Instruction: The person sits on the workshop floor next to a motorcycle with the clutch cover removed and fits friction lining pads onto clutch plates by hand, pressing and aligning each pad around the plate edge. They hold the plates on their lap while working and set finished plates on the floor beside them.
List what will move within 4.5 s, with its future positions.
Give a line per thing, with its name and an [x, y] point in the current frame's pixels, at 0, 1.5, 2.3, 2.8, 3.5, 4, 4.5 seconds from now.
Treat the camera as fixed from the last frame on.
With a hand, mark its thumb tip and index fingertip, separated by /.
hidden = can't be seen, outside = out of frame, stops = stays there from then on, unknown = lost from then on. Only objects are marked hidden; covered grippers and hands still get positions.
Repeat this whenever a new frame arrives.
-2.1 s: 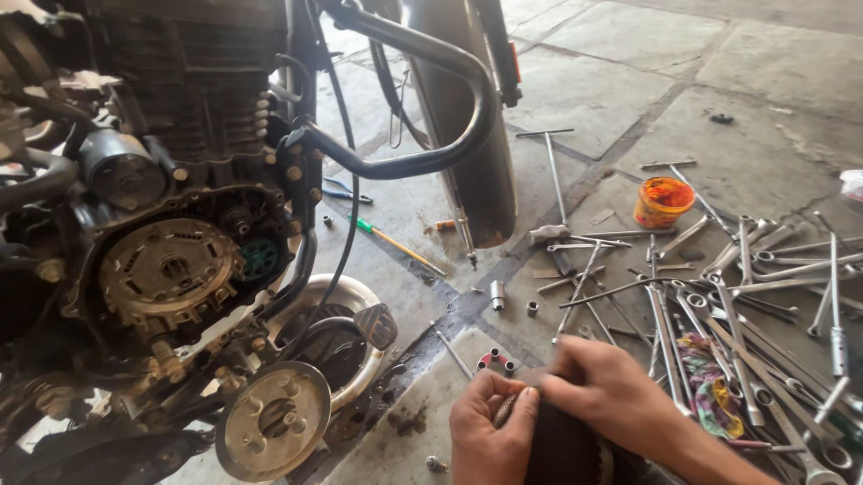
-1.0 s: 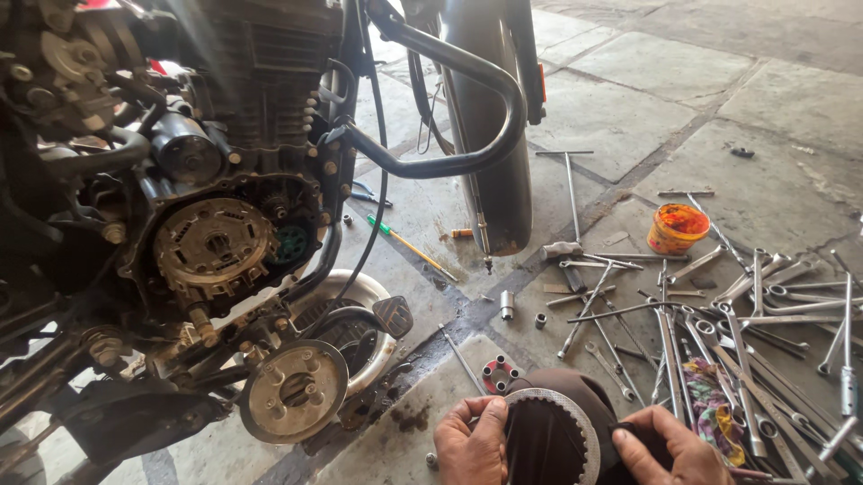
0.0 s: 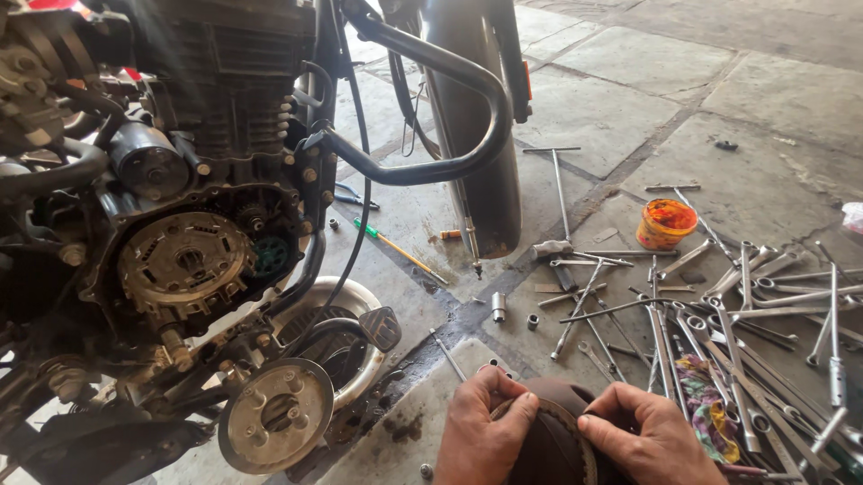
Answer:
toothed steel clutch plate: [539, 455] [538, 461] [536, 451] [531, 423] [532, 422] [540, 433] [541, 438]
dark piece of sandpaper: [593, 420] [547, 391] [540, 391] [546, 384] [581, 415] [575, 398] [540, 389]
left hand: [531, 397]/[520, 399] [535, 395]/[526, 400] [527, 396]/[521, 401] [507, 396]/[494, 392] [530, 390]/[524, 393] [527, 398]/[520, 400] [523, 400]/[519, 400]
right hand: [575, 415]/[586, 412] [576, 410]/[589, 415] [551, 406]/[567, 406] [557, 393]/[570, 393] [572, 403]/[590, 406] [570, 408]/[584, 410] [568, 411]/[579, 412]

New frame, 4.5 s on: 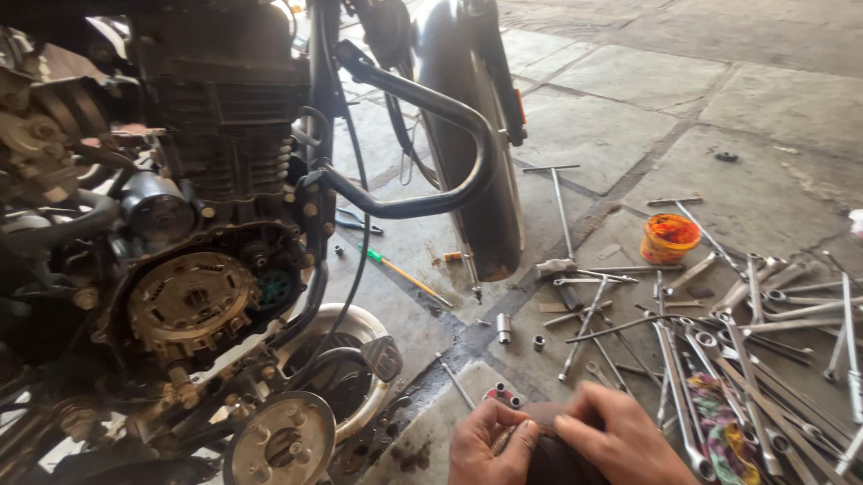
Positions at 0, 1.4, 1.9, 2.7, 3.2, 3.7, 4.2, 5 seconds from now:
toothed steel clutch plate: [550, 465] [540, 462] [545, 470] [547, 472] [546, 460] [544, 459] [544, 458] [536, 482]
dark piece of sandpaper: [547, 414] hidden [593, 444] [546, 415] [547, 414] [587, 438] [535, 411] [607, 475]
left hand: [530, 426]/[526, 426] [521, 427]/[519, 425] [529, 425]/[526, 430] [530, 427]/[530, 428] [527, 424]/[526, 428] [531, 428]/[525, 431] [526, 424]/[524, 426] [501, 427]/[503, 419]
right hand: [577, 436]/[589, 436] [589, 472]/[608, 476] [581, 441]/[595, 443] [570, 436]/[584, 437] [564, 433]/[581, 433] [568, 444]/[583, 441] [562, 431]/[574, 427] [598, 453]/[608, 459]

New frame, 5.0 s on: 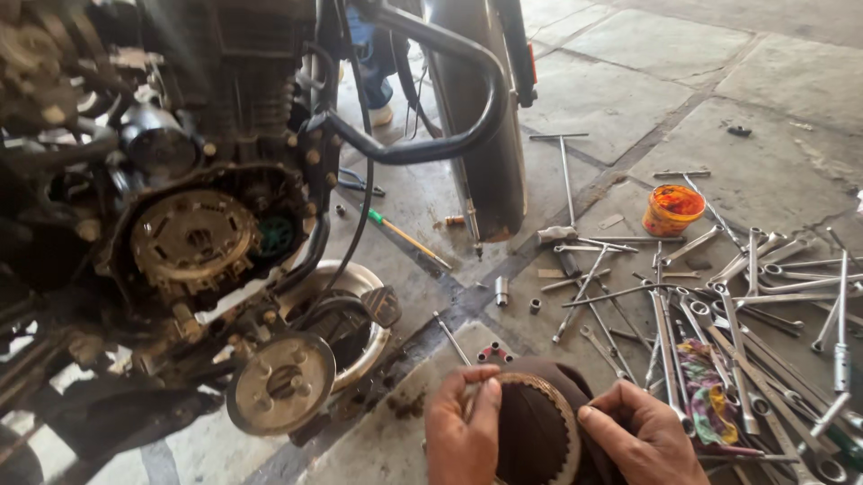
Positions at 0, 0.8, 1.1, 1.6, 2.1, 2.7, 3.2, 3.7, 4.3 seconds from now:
dark piece of sandpaper: [593, 431] [551, 376] [584, 399] [549, 377] [591, 424] [540, 370] [632, 421] [608, 416] [551, 375]
left hand: [495, 381]/[498, 374] [518, 385]/[520, 383] [516, 389]/[517, 388] [512, 386]/[515, 384] [509, 393]/[511, 388] [514, 381]/[514, 375] [490, 390]/[491, 388] [504, 378]/[506, 384] [508, 387]/[511, 386]
right hand: [587, 410]/[596, 416] [572, 398]/[586, 402] [575, 404]/[591, 410] [576, 404]/[588, 408] [574, 409]/[588, 414] [561, 372]/[567, 381] [625, 380]/[613, 380] [581, 411]/[590, 410] [565, 394]/[583, 398]

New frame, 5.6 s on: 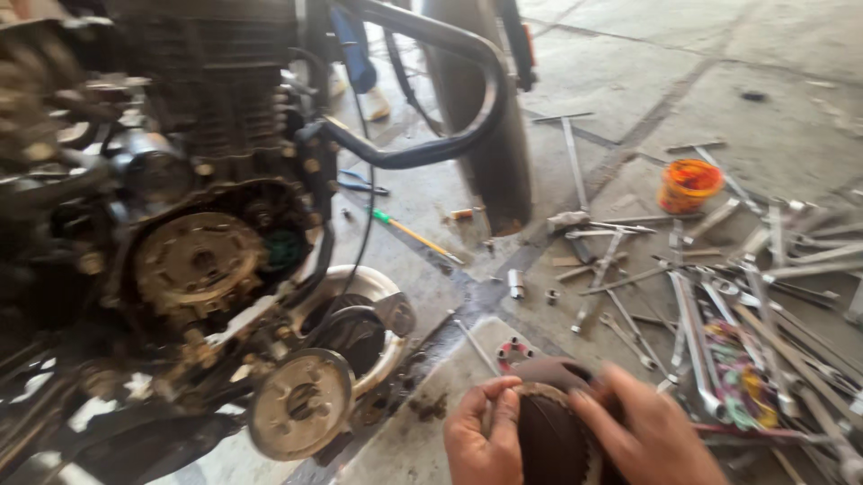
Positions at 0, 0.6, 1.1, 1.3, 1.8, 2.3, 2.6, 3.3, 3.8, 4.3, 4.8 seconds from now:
toothed steel clutch plate: [538, 445] [529, 448] [527, 443] [534, 444] [528, 417] [530, 425] [538, 420] [486, 445] [502, 439] [517, 434] [522, 445]
dark piece of sandpaper: [572, 381] [530, 372] [567, 387] [547, 373] [542, 356] [602, 407] [584, 373] hidden hidden [546, 378] [532, 378]
left hand: [508, 389]/[512, 383] [493, 402]/[499, 393] [496, 392]/[500, 383] [502, 394]/[507, 387] [520, 372]/[523, 363] [494, 388]/[501, 378] [497, 379]/[506, 369] [483, 411]/[484, 403] [504, 382]/[507, 378] [487, 394]/[497, 384] [494, 401]/[501, 389]
right hand: [579, 401]/[599, 404] [561, 400]/[582, 399] [571, 408]/[588, 409] [561, 396]/[582, 394] [553, 369]/[568, 371] [585, 406]/[607, 411] [569, 370]/[587, 374] [538, 413]/[554, 416] [530, 388]/[545, 384] [557, 401]/[575, 401] [549, 396]/[568, 396]

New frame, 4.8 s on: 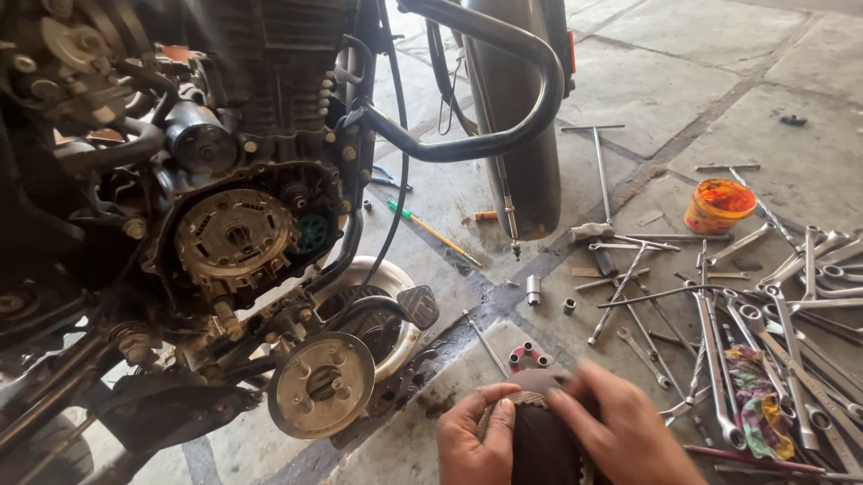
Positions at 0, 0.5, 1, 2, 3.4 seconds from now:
dark piece of sandpaper: [546, 384] [601, 430] [549, 384] [610, 452] hidden
left hand: [506, 403]/[514, 391] [514, 405]/[523, 395] [516, 409]/[527, 397] [521, 411]/[530, 397] [510, 416]/[515, 400]
right hand: [563, 404]/[582, 405] [574, 421]/[594, 424] [572, 408]/[594, 409] [584, 425]/[611, 433] [590, 433]/[624, 444]

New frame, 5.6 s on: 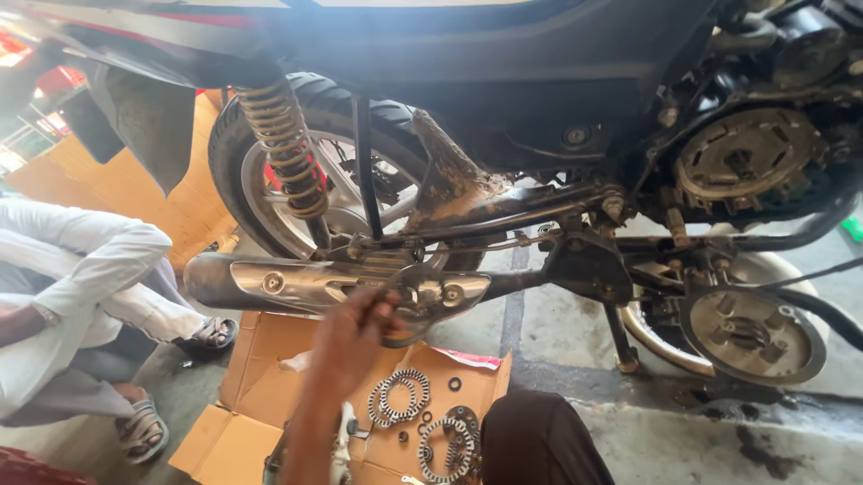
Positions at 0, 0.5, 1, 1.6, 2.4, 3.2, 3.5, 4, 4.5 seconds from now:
toothed steel clutch plate: [410, 299] [387, 293] [347, 282] [347, 282] [347, 282] [347, 282] [347, 282] hidden hidden
left hand: [385, 304]/[397, 302] [350, 285]/[353, 270] outside/[632, 439] outside outside outside outside outside outside

